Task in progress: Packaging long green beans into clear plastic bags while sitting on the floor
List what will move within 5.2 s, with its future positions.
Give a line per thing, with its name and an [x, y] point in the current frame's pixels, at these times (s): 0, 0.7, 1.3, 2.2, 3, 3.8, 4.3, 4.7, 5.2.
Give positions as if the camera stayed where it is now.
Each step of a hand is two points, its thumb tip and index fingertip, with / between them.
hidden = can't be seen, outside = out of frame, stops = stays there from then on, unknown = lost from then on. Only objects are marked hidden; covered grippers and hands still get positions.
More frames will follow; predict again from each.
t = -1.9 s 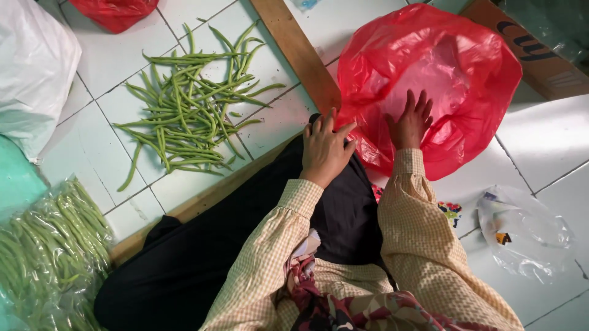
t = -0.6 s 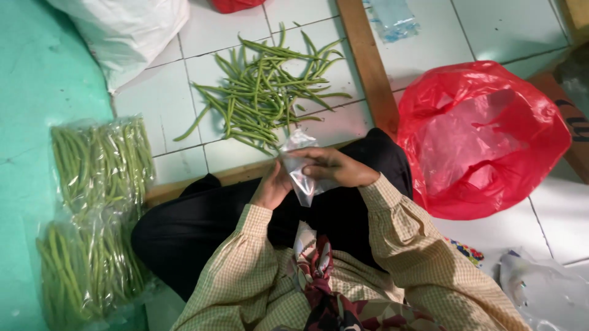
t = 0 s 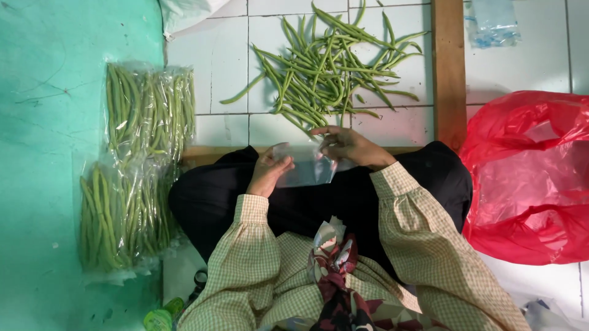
clear plastic bag: [306, 166] [310, 130] [308, 133] [322, 136] [317, 151] [292, 150] [280, 152] [270, 137] [260, 137]
left hand: [291, 158]/[287, 144] [262, 140]/[260, 138] [275, 145]/[267, 140] [309, 137]/[300, 115] [311, 134]/[306, 135] [272, 154]/[262, 129] [287, 154]/[288, 150] [266, 141]/[261, 140] [252, 138]/[253, 138]
right hand: [323, 154]/[310, 132] [351, 109]/[353, 111] [348, 112]/[360, 92] [331, 131]/[325, 131] [329, 131]/[336, 124] [311, 153]/[309, 152] [306, 151]/[299, 143] [296, 127]/[293, 103] [301, 113]/[296, 108]

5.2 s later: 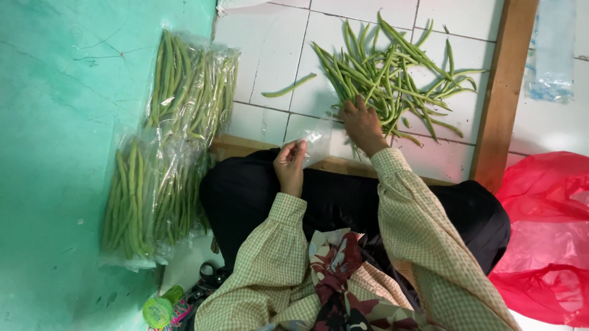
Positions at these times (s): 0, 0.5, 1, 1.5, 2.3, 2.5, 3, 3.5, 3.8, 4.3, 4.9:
clear plastic bag: [313, 143] [326, 153] [359, 150] [393, 151] [359, 154] [335, 153] [322, 154] [337, 164] [357, 174] [367, 181] [328, 165]
green bean: hidden [421, 135] [478, 118] [440, 147] hidden hidden hidden hidden hidden hidden hidden
green bean: hidden hidden hidden hidden hidden hidden [390, 136] [438, 157] [483, 199] [411, 207] hidden
left hand: [305, 142]/[304, 142] [315, 149]/[316, 147] [350, 146]/[347, 140] [388, 147]/[387, 141] [348, 145]/[347, 140] [321, 146]/[322, 142] [309, 154]/[307, 150] [320, 161]/[318, 157] [338, 175]/[339, 168] [349, 177]/[349, 173] [312, 164]/[311, 160]
right hand: [348, 123]/[345, 116] [429, 127]/[432, 120] [477, 129]/[480, 115] [453, 150]/[455, 147] [407, 140]/[413, 134] [384, 147]/[386, 150] [380, 150]/[384, 148] [480, 159]/[480, 157] [547, 223]/[552, 218] [427, 212]/[429, 203] [366, 131]/[371, 116]

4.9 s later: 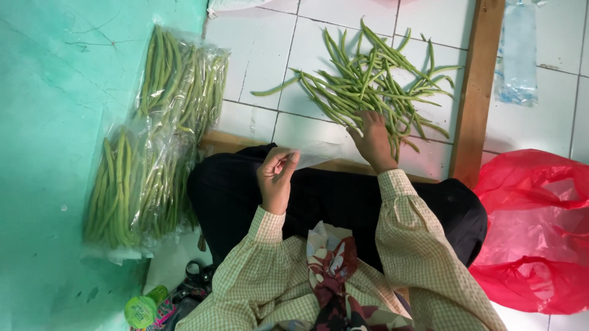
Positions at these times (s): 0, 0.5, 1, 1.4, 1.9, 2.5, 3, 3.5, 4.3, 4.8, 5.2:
clear plastic bag: [315, 154] [311, 153] [314, 158] [329, 164] [367, 184] [364, 186] [336, 166] [332, 169] [336, 172] [348, 178] [350, 181]
green bean: hidden hidden [369, 106] [446, 114] [552, 213] [404, 189] hidden hidden hidden hidden hidden
green bean: hidden hidden hidden hidden hidden hidden hidden hidden [394, 131] [469, 171] [414, 171]
left hand: [299, 153]/[298, 150] [296, 155]/[295, 155] [298, 157]/[297, 158] [311, 164]/[311, 163] [346, 182]/[346, 177] [352, 182]/[350, 176] [323, 167]/[322, 166] [315, 168]/[315, 166] [319, 176]/[318, 174] [330, 179]/[327, 173] [335, 182]/[333, 175]
right hand: [351, 128]/[355, 114] [333, 123]/[339, 103] [368, 120]/[373, 114] [426, 121]/[431, 112] [515, 205]/[529, 198] [394, 192]/[401, 186] [417, 125]/[419, 118] [381, 148]/[394, 137] [390, 141]/[390, 130] [439, 174]/[454, 167] [400, 175]/[407, 167]

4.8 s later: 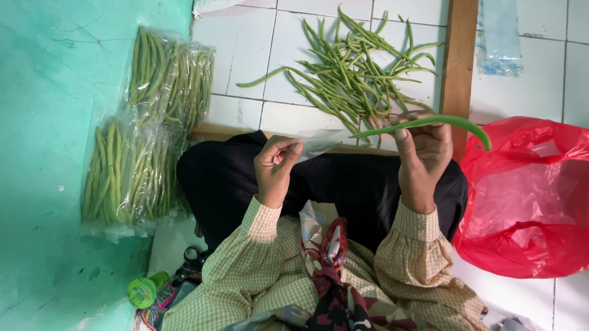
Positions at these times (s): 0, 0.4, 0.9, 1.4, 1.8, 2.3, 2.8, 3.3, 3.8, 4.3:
clear plastic bag: [319, 143] [321, 145] [320, 145] [311, 140] [311, 142] [313, 143] [318, 143] [316, 143] [328, 145] [299, 136]
green bean: [428, 120] [378, 128] [325, 141] [316, 134] [318, 136] [319, 137] [321, 138] [319, 139] hidden hidden
green bean: hidden hidden hidden hidden hidden [366, 92] [356, 127] [373, 130] [338, 143] hidden
left hand: [302, 145]/[300, 140] [307, 147]/[305, 142] [304, 147]/[302, 142] [296, 144]/[295, 140] [295, 144]/[295, 139] [298, 146]/[297, 140] [300, 145]/[300, 142] [299, 146]/[298, 142] [309, 148]/[307, 143] [283, 139]/[283, 135]
right hand: [401, 127]/[415, 119] [365, 133]/[372, 125] [337, 135]/[343, 126] [378, 115]/[384, 111] [369, 127]/[375, 118] [363, 106]/[364, 98] [382, 122]/[379, 117] [393, 125]/[396, 121] [363, 137]/[358, 146] [368, 87]/[367, 76]

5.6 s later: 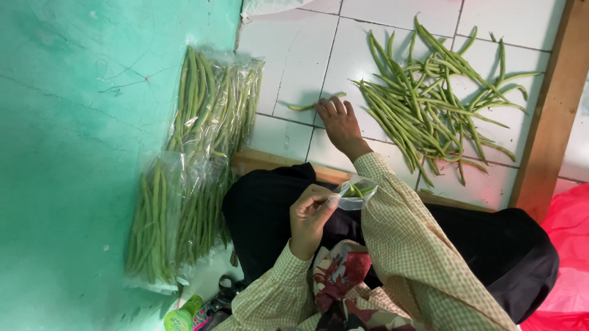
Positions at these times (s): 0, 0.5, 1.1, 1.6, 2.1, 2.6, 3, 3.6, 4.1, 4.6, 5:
clear plastic bag: [354, 193] [343, 191] [351, 222] [396, 281] [390, 283] [389, 285] [397, 320] [409, 247] [376, 250] [399, 235] [370, 221]
green bean: [313, 104] [350, 133] [431, 295] outside hidden hidden hidden hidden hidden hidden hidden
left hand: [335, 197]/[338, 195] [326, 195]/[326, 195] [335, 226]/[333, 224] [372, 268]/[367, 256] [369, 267]/[367, 259] [366, 262]/[363, 252] [369, 281]/[394, 262] [408, 269]/[396, 256] [372, 240]/[370, 222] [388, 255]/[383, 224] [374, 236]/[366, 213]
right hand: [332, 124]/[316, 107] [367, 137]/[371, 134] [444, 250]/[451, 240] [437, 302]/[417, 301] [403, 313]/[409, 307] [420, 307]/[426, 304] outside [551, 305]/[520, 234] [401, 254]/[403, 233] [392, 270]/[381, 248] [396, 251]/[394, 234]

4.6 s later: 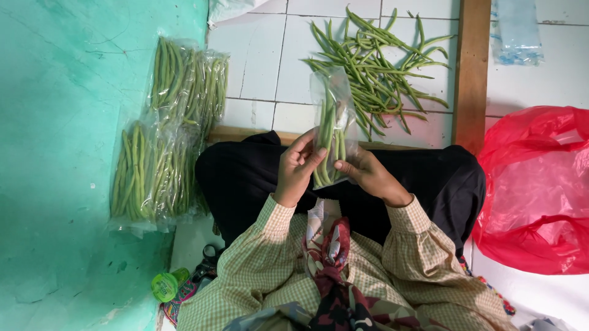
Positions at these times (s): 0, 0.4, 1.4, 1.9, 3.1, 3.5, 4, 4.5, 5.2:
clear plastic bag: [332, 131] [315, 135] [313, 139] [312, 132] [313, 129] [314, 133] [337, 141] [342, 143] [348, 138]
green bean: hidden hidden hidden hidden [373, 115] [382, 95] [485, 45] [399, 80] [370, 114]
left hand: [326, 149]/[321, 127] [321, 148]/[313, 132] [336, 154]/[328, 146] [325, 136]/[321, 123] [335, 142]/[328, 128] [333, 146]/[327, 131] [341, 159]/[343, 146] [341, 160]/[341, 140] [345, 157]/[346, 135]
right hand: [330, 157]/[323, 149] [338, 155]/[337, 144] [327, 165]/[330, 141] [375, 107]/[375, 95] [371, 112]/[368, 104] [369, 115]/[376, 103] [433, 63]/[435, 57] [370, 114]/[368, 105] [379, 99]/[382, 100]

